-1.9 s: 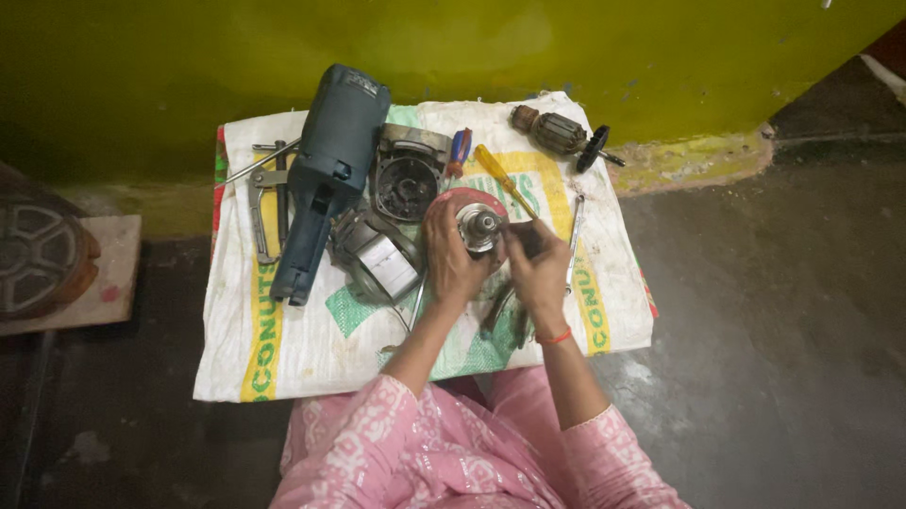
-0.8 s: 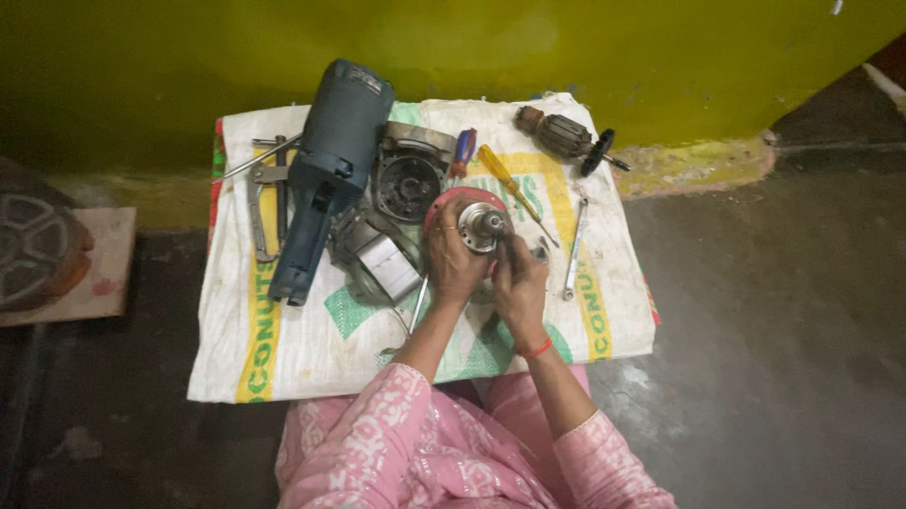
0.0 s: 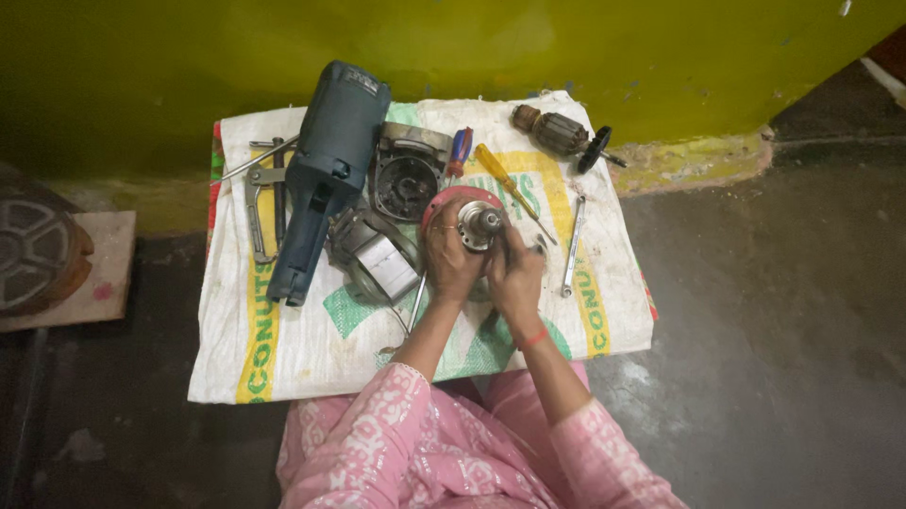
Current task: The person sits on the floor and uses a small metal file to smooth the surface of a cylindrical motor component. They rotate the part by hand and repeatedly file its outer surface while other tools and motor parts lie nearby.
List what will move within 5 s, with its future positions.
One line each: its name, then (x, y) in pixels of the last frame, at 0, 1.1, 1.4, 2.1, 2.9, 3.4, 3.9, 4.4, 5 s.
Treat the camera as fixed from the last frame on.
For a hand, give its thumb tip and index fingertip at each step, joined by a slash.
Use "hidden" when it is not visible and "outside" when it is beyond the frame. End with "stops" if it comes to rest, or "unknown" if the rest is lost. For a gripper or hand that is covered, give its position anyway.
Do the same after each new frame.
small dark flat file: (503, 243) (509, 266) (508, 264) (514, 246) (511, 250) (511, 255) (509, 250) (498, 244) (528, 231)
left hand: (492, 226)/(465, 197) (490, 239)/(469, 200) (496, 243)/(470, 198) (495, 235)/(464, 197) (495, 235)/(466, 199) (494, 237)/(470, 200) (491, 232)/(465, 199) (493, 232)/(466, 198) (494, 251)/(457, 207)
right hand: (495, 242)/(494, 229) (497, 267)/(499, 247) (497, 264)/(500, 247) (502, 236)/(509, 241) (501, 243)/(503, 242) (500, 247)/(503, 245) (498, 238)/(503, 245) (491, 242)/(502, 244) (509, 227)/(510, 226)

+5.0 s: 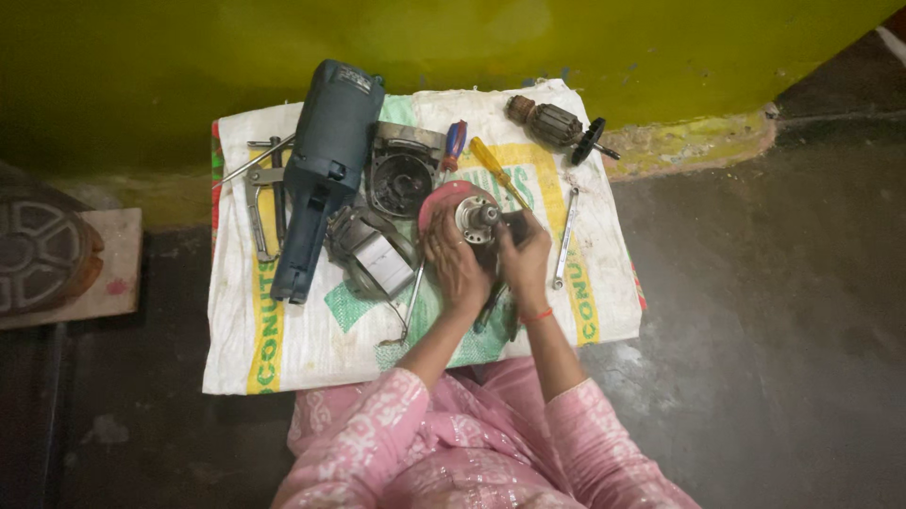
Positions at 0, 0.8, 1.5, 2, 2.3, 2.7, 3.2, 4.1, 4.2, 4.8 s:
small dark flat file: (517, 226) (498, 245) (504, 239) (503, 236) (505, 236) (510, 235) (526, 231) (533, 222) (529, 216) (523, 227)
left hand: (486, 247)/(446, 205) (483, 223)/(460, 190) (482, 225)/(451, 193) (484, 225)/(453, 193) (485, 227)/(456, 192) (489, 224)/(453, 193) (494, 228)/(468, 189) (491, 239)/(475, 191) (468, 174)/(453, 148) (452, 184)/(443, 182)
right hand: (498, 223)/(500, 222) (485, 237)/(488, 238) (489, 227)/(497, 235) (489, 223)/(497, 229) (491, 223)/(497, 230) (495, 217)/(502, 229) (506, 228)/(509, 235) (523, 215)/(513, 214) (517, 211)/(509, 210) (516, 230)/(525, 222)

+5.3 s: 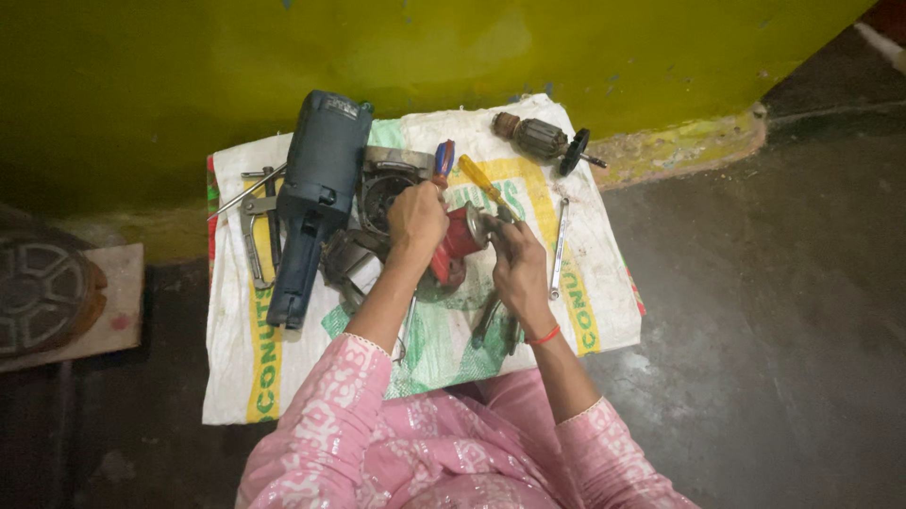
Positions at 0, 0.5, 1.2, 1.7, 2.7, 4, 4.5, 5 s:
red cylindrical motor component with metal shaft: (459, 235) (456, 235) (455, 236) (457, 235) (450, 236) (449, 239) (448, 239) (445, 248)
small dark flat file: (500, 232) (485, 228) (473, 219) (477, 229) (470, 229) (473, 220) (463, 254) (489, 261)
left hand: (441, 204)/(439, 199) (444, 204)/(442, 196) (442, 204)/(439, 204) (442, 206)/(440, 203) (435, 204)/(436, 206) (437, 209)/(433, 207) (429, 207)/(433, 204) (418, 217)/(422, 208)
right hand: (494, 241)/(489, 222) (491, 248)/(486, 212) (472, 222)/(474, 216) (467, 249)/(488, 206) (461, 259)/(479, 216) (467, 231)/(469, 225) (456, 264)/(473, 226) (490, 271)/(487, 251)

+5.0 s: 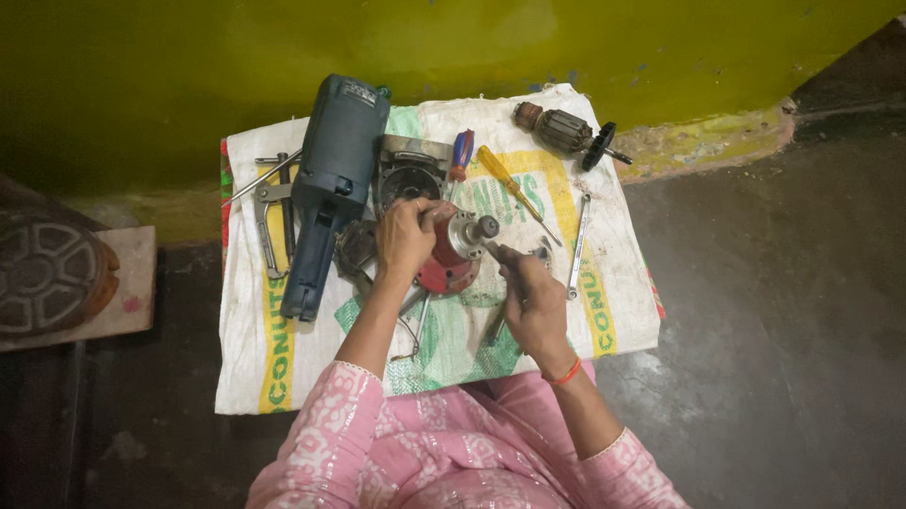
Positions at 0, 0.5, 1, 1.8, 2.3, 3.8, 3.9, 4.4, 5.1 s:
small dark flat file: (504, 262) (481, 249) (470, 238) (468, 235) (468, 235) (468, 239) (475, 245) (466, 238) (483, 249)
left hand: (431, 212)/(435, 202) (456, 257)/(452, 187) (469, 244)/(461, 211) (457, 235)/(458, 205) (464, 243)/(454, 208) (460, 248)/(454, 213) (465, 250)/(452, 214) stops
right hand: (505, 271)/(503, 251) (489, 265)/(476, 234) (480, 270)/(475, 231) (478, 263)/(470, 227) (484, 264)/(468, 223) (480, 263)/(465, 230) (487, 265)/(468, 231) (480, 269)/(465, 232) (494, 266)/(474, 233)

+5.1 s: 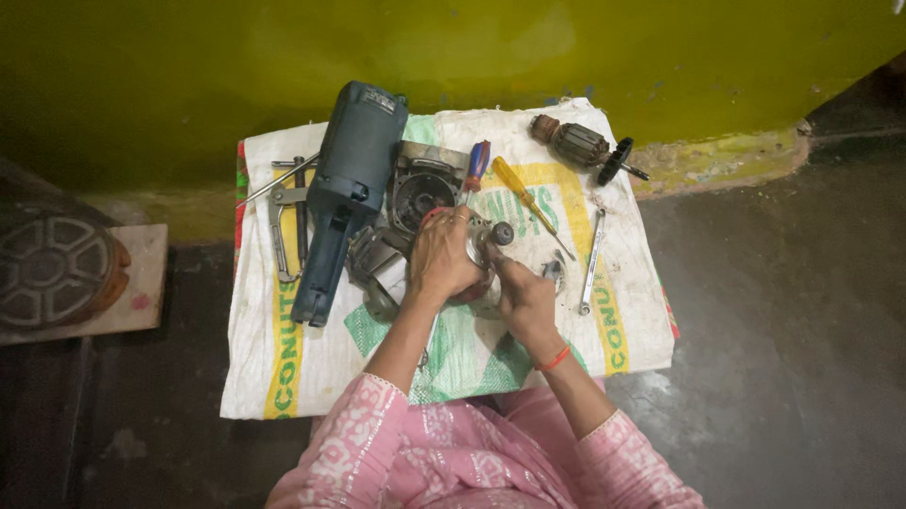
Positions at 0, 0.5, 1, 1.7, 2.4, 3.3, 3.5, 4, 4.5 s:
small dark flat file: (494, 257) (483, 244) (560, 262) (525, 248) (514, 253) (499, 257) (507, 256) (514, 258) (506, 260)
left hand: (482, 259)/(465, 217) (480, 255)/(470, 218) (492, 274)/(479, 220) (489, 262)/(467, 217) (496, 264)/(468, 218) (500, 256)/(467, 219) (493, 263)/(468, 215) (491, 261)/(472, 217) (486, 253)/(470, 215)
right hand: (504, 275)/(486, 241) (493, 273)/(485, 244) (556, 261)/(548, 254) (523, 247)/(520, 234) (504, 249)/(502, 248) (497, 272)/(503, 239) (502, 263)/(497, 243) (506, 256)/(501, 249) (500, 252)/(497, 244)

